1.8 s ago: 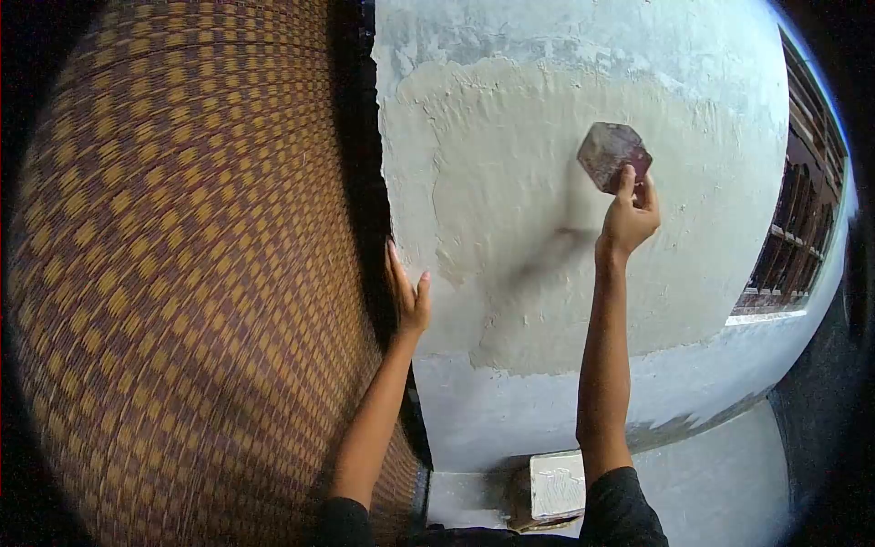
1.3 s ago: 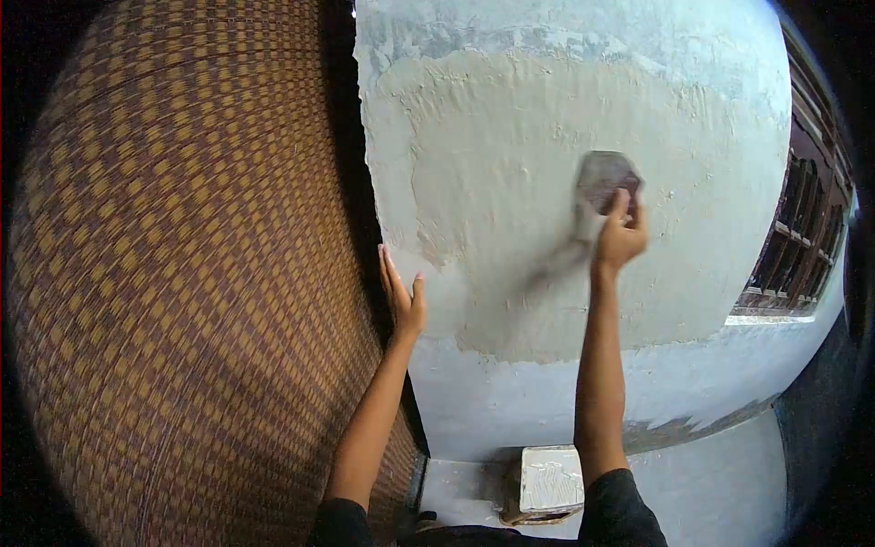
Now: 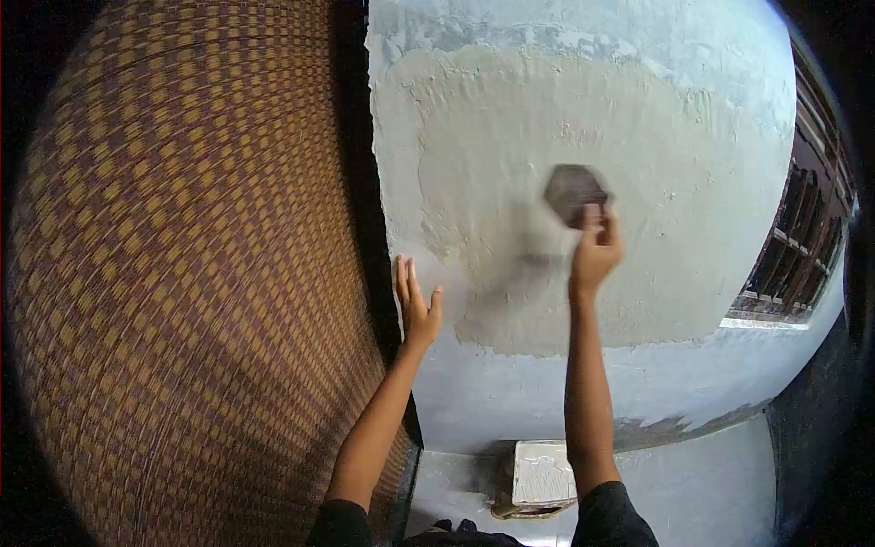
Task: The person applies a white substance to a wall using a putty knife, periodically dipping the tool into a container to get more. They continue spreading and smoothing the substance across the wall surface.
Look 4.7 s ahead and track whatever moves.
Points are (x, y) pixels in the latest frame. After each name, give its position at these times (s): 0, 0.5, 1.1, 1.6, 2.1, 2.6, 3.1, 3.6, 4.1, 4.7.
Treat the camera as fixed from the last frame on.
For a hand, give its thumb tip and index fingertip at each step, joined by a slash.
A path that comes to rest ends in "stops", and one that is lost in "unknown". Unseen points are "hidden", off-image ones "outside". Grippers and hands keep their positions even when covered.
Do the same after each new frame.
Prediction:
red hexagonal putty scraper: (576, 196) (595, 216) (554, 235) (644, 229) (606, 332) (572, 424) (568, 461) (543, 460) (532, 498) (544, 484)
left hand: (436, 288)/(408, 258) (433, 296)/(411, 263) (441, 296)/(414, 261) (471, 312)/(446, 279) (537, 371)/(526, 348) (521, 432)/(511, 419) (522, 482)/(511, 473) (521, 500)/(506, 497) (515, 503)/(502, 502) unknown
right hand: (588, 211)/(592, 206) (603, 234)/(607, 230) (573, 250)/(577, 244) (651, 238)/(655, 235) (621, 331)/(618, 325) (582, 421)/(580, 419) (574, 457)/(572, 456) (546, 458)/(539, 454) (540, 495)/(533, 493) (549, 484)/(543, 484)

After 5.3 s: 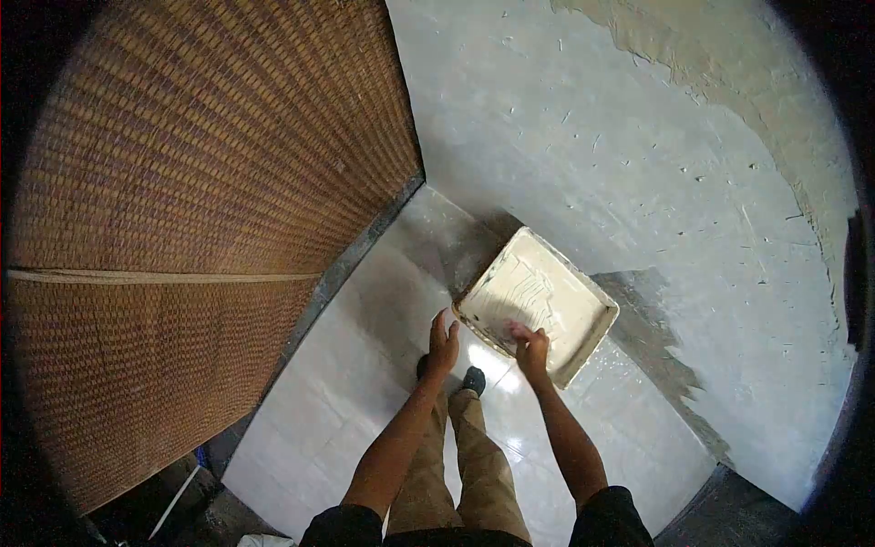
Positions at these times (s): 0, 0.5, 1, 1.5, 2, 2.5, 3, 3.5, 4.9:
red hexagonal putty scraper: (514, 330) (530, 307) (502, 326) (500, 316) (508, 280) (440, 12) hidden hidden hidden
left hand: (455, 322)/(446, 308) (457, 324)/(448, 311) (455, 324)/(447, 311) (446, 322)/(439, 308) (424, 269)/(424, 251) (262, 51)/(284, 26) unknown
right hand: (519, 333)/(513, 325) (537, 317)/(528, 305) (508, 329)/(499, 322) (512, 306)/(506, 303) (529, 280)/(523, 268) (480, 46)/(471, 27) unknown

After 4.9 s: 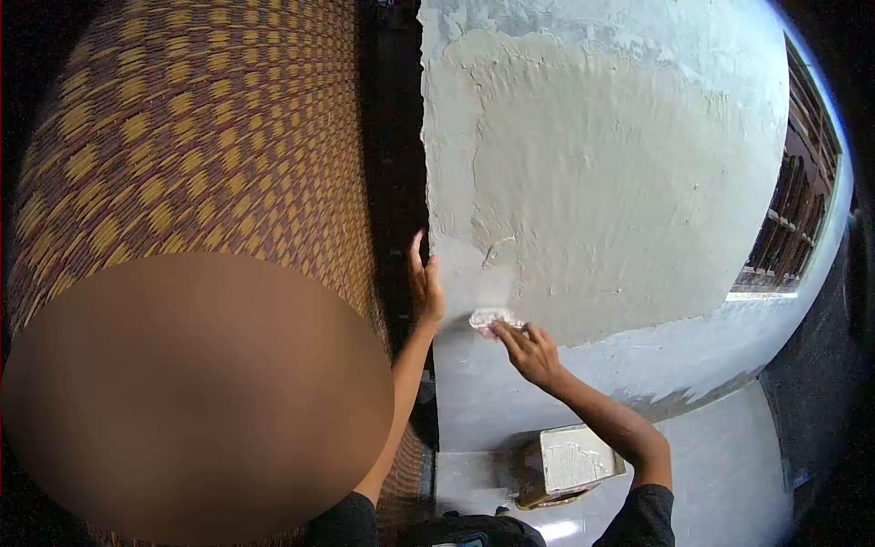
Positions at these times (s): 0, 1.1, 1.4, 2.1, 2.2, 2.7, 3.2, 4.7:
red hexagonal putty scraper: (494, 323) (607, 214) (494, 269) (602, 229) (559, 238) (562, 233) (599, 217) (649, 213)
left hand: (433, 255)/(419, 232) (430, 254)/(413, 231) (438, 254)/(416, 234) (445, 260)/(410, 228) (448, 259)/(412, 227) (461, 265)/(426, 228) (462, 268)/(431, 232) (480, 293)/(459, 262)
right hand: (511, 340)/(497, 322) (611, 226)/(610, 223) (524, 268)/(528, 259) (604, 240)/(604, 234) (575, 250)/(577, 241) (577, 244)/(581, 236) (606, 231)/(607, 226) (650, 225)/(653, 219)

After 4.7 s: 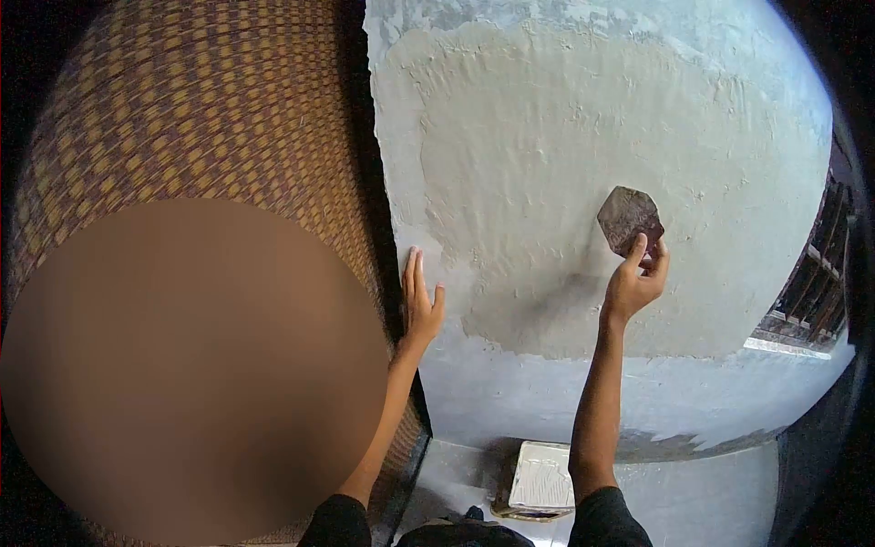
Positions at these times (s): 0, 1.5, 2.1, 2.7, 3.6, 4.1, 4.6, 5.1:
red hexagonal putty scraper: (630, 222) (630, 254) (627, 263) (579, 415) (569, 478) (571, 485) (573, 503) (572, 494)
right hand: (628, 236)/(636, 229) (653, 259)/(658, 246) (646, 268)/(650, 257) (589, 415)/(589, 411) (571, 479)/(570, 477) (578, 491)/(574, 487) (579, 500)/(576, 498) (573, 489)/(568, 488)

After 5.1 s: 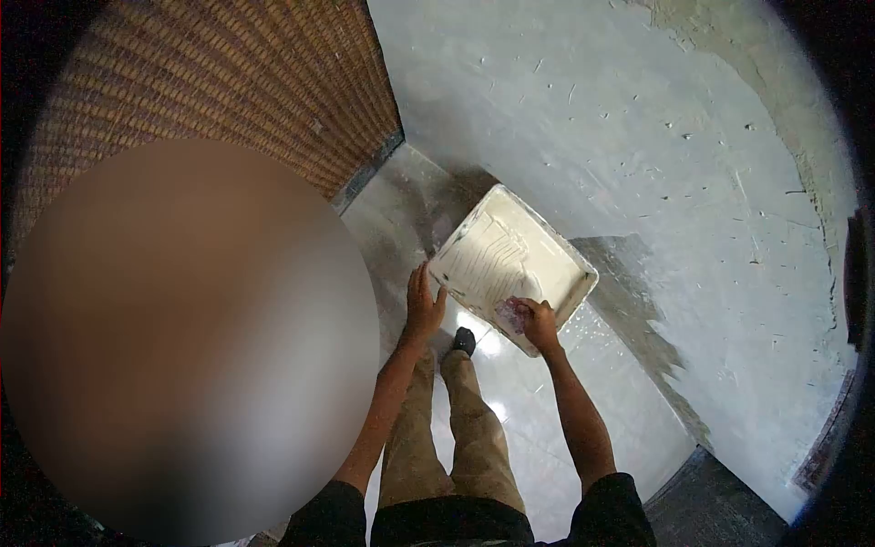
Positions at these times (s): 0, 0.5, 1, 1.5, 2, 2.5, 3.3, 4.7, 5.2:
red hexagonal putty scraper: (515, 315) (537, 298) (676, 279) hidden hidden hidden hidden hidden hidden
left hand: (445, 288)/(426, 261) (453, 264)/(434, 231) (564, 167)/(530, 84) unknown
right hand: (522, 308)/(517, 301) (549, 292)/(543, 286) (689, 302)/(685, 276) unknown

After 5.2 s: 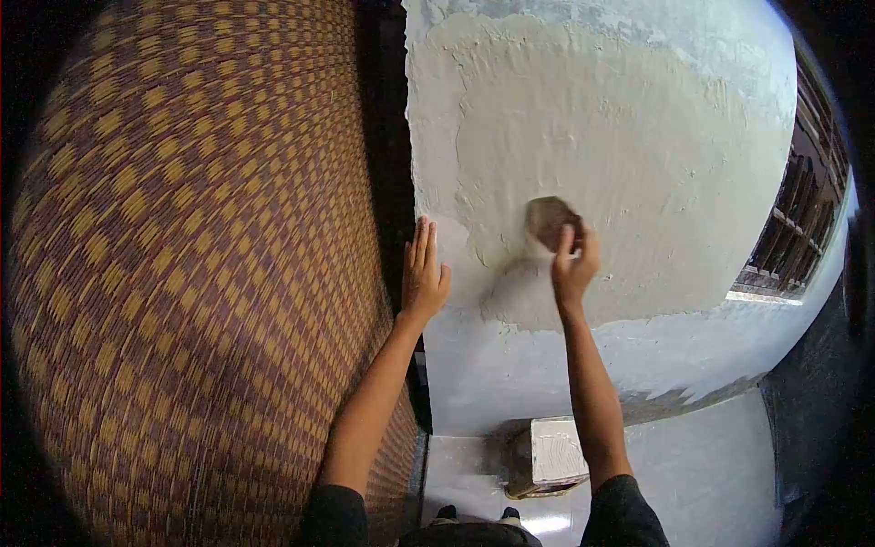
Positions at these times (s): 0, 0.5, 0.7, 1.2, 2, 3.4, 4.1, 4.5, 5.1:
red hexagonal putty scraper: (552, 224) (562, 228) (486, 262) (496, 265) (515, 271) (542, 225) (542, 233) (510, 253) (555, 233)
right hand: (560, 230)/(566, 220) (562, 236)/(571, 227) (514, 261)/(515, 248) (520, 270)/(522, 257) (538, 273)/(544, 263) (560, 232)/(566, 221) (560, 240)/(563, 228) (535, 258)/(529, 241) (569, 238)/(574, 228)

